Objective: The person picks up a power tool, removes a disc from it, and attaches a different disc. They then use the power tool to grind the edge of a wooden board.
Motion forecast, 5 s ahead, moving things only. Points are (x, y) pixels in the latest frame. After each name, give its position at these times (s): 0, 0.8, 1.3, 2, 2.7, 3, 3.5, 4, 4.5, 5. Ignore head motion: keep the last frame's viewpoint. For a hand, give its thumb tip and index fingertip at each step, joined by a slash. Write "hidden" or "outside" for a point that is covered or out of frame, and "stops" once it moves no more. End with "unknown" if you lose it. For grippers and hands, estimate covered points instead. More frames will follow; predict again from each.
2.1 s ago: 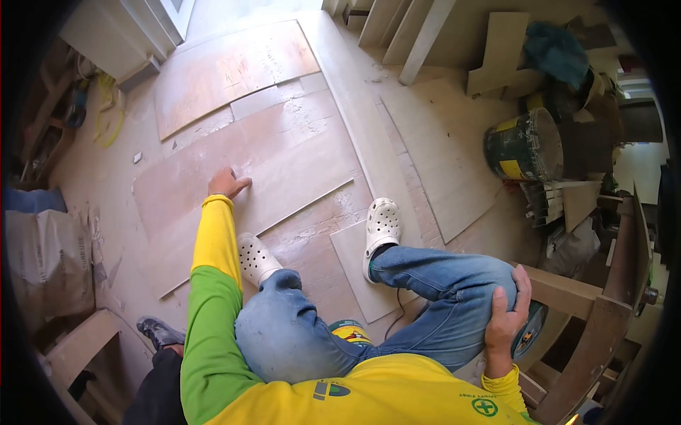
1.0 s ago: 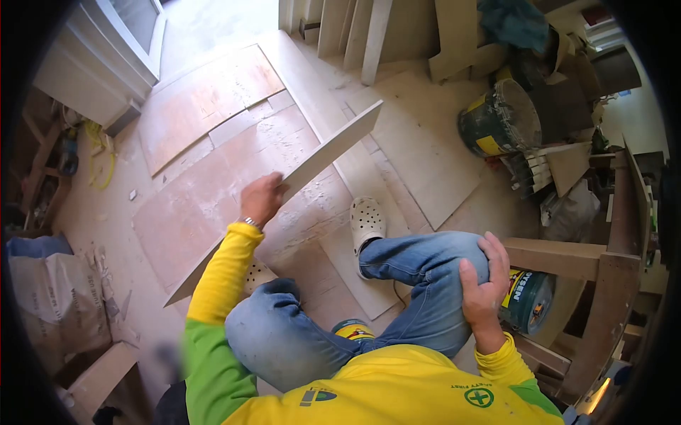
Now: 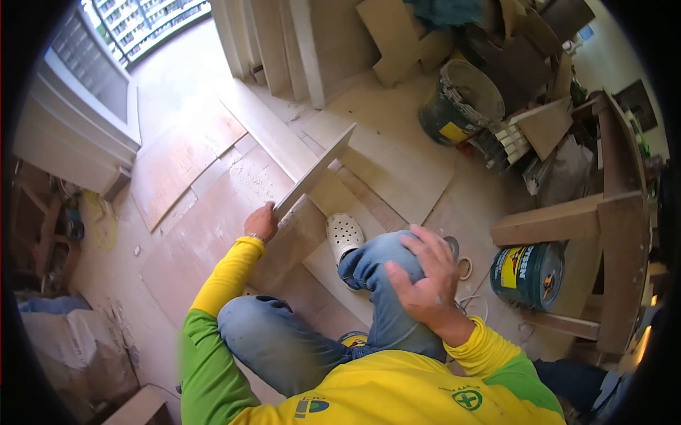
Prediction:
long beige plank: (293, 204) (283, 211) (280, 221) (266, 244) (266, 244) (266, 244) (266, 244) (262, 232) stops
teal angle grinder: (450, 250) (444, 268) (439, 266) (367, 188) (389, 153) (386, 156) (370, 164) (353, 183) (337, 194) (328, 201)
left hand: (273, 212)/(272, 205) (252, 237)/(244, 229) (266, 237)/(249, 221) (385, 195)/(382, 187) (397, 218)/(375, 165) (398, 212)/(375, 167) (367, 215)/(343, 179) (246, 240)/(245, 239) stops
right hand: (393, 263)/(409, 235) (431, 263)/(448, 256) (424, 275)/(443, 271) (392, 219)/(376, 195) (393, 155)/(379, 161) (387, 161)/(376, 166) (371, 187)/(371, 173) (361, 205)/(364, 190) (350, 215)/(351, 194) (345, 221)/(343, 197)

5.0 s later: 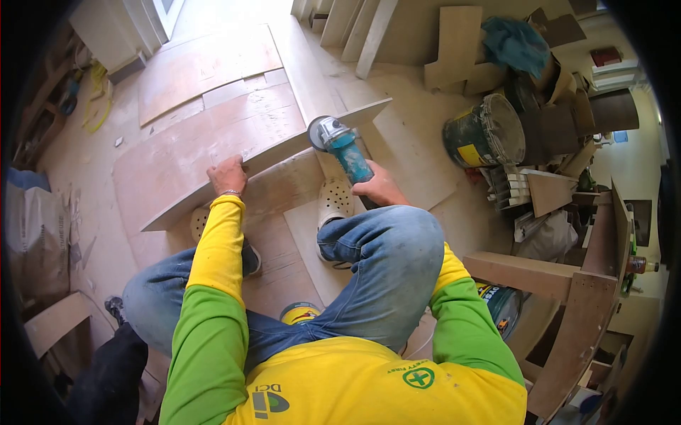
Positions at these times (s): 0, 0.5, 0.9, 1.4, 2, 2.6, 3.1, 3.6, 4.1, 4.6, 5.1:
teal angle grinder: (349, 157) (388, 140) (369, 148) (397, 134) (351, 154) (368, 141) (372, 136) (356, 141) (330, 153) (355, 143) (380, 131)
right hand: (356, 184)/(361, 162) (384, 157)/(388, 150) (369, 170)/(374, 155) (395, 147)/(399, 142) (357, 177)/(362, 161) (368, 160)/(373, 151) (365, 158)/(370, 148) (354, 164)/(360, 150) (338, 175)/(342, 156) (356, 165)/(363, 151) (376, 149)/(381, 143)

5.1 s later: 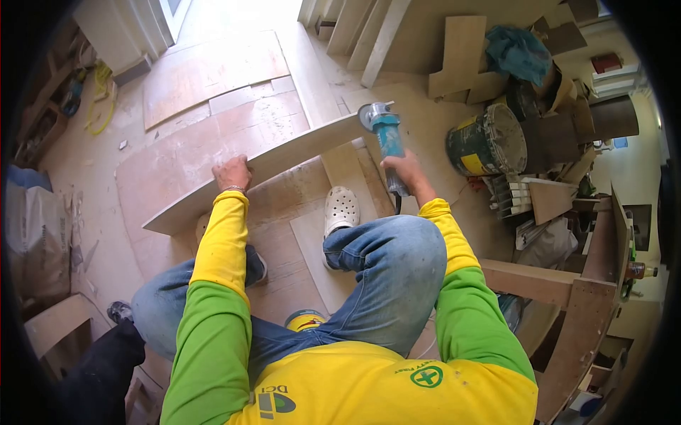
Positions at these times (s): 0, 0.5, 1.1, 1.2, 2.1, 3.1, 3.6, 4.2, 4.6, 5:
long beige plank: (267, 165) (265, 169) (281, 164) (294, 160) (298, 160) (293, 164) (294, 160) (295, 158) (294, 158) (288, 159)
teal angle grinder: (388, 142) (358, 157) (419, 152) (428, 153) (367, 173) (303, 198) (366, 163) (354, 168) (321, 181) (274, 201)
left hand: (249, 166)/(244, 162) (246, 168)/(246, 165) (269, 163)/(269, 163) (283, 156)/(284, 157) (193, 201)/(195, 197) (196, 205)/(190, 201) (194, 202)/(188, 198) stops
right hand: (384, 159)/(388, 153) (358, 181)/(364, 167) (413, 173)/(417, 166) (422, 176)/(426, 169) (365, 195)/(371, 177) (308, 226)/(315, 200) (359, 183)/(366, 174) (348, 191)/(357, 177) (321, 208)/(331, 188) (278, 230)/(286, 203)

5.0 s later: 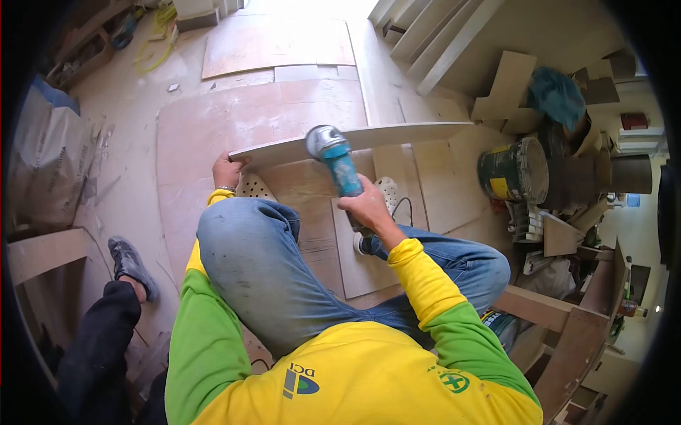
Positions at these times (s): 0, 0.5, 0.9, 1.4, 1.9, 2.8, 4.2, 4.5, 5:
long beige plank: (351, 139) (351, 138) (348, 140) (342, 140) (341, 141) (331, 143) (338, 141) stops
teal angle grinder: (343, 170) (344, 167) (378, 160) (289, 170) (311, 164) (263, 168) (275, 172) (326, 168) (297, 170)
right hand: (342, 197)/(351, 175) (342, 193)/(353, 175) (367, 183)/(376, 173) (293, 197)/(306, 171) (309, 192)/(323, 171) (261, 194)/(275, 168) (278, 199)/(290, 172) (317, 196)/(332, 175) (297, 195)/(310, 172)

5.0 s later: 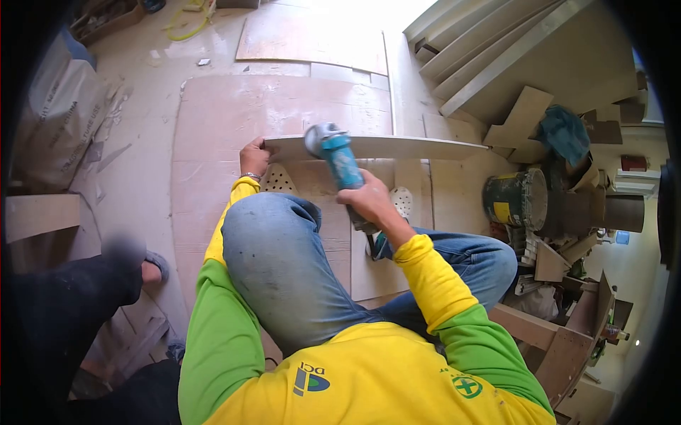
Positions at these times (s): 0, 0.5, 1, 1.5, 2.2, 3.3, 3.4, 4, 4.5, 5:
teal angle grinder: (342, 168) (361, 170) (359, 165) (363, 168) (421, 169) (345, 163) (370, 163) (430, 168) (431, 168) (438, 170)
right hand: (341, 192)/(351, 172) (358, 192)/(369, 174) (355, 188)/(365, 170) (361, 192)/(370, 176) (412, 184)/(417, 178) (348, 187)/(357, 165) (368, 187)/(378, 168) (424, 182)/(427, 176) (427, 184)/(431, 177) (434, 184)/(437, 179)

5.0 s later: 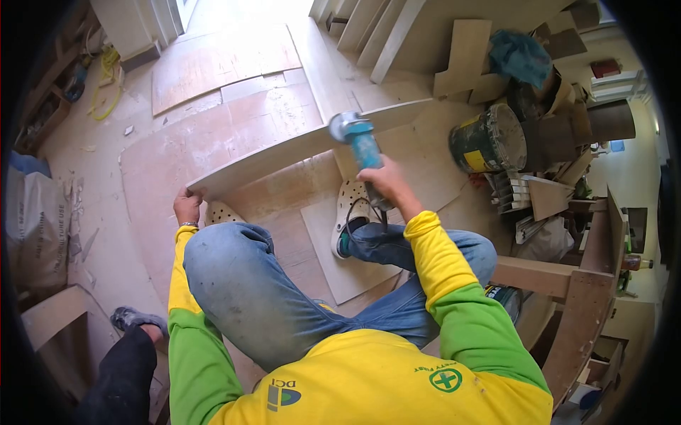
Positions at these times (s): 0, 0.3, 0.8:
teal angle grinder: (364, 152) (284, 181) (218, 202)
right hand: (361, 171)/(369, 161) (293, 206)/(300, 182) (228, 223)/(233, 193)

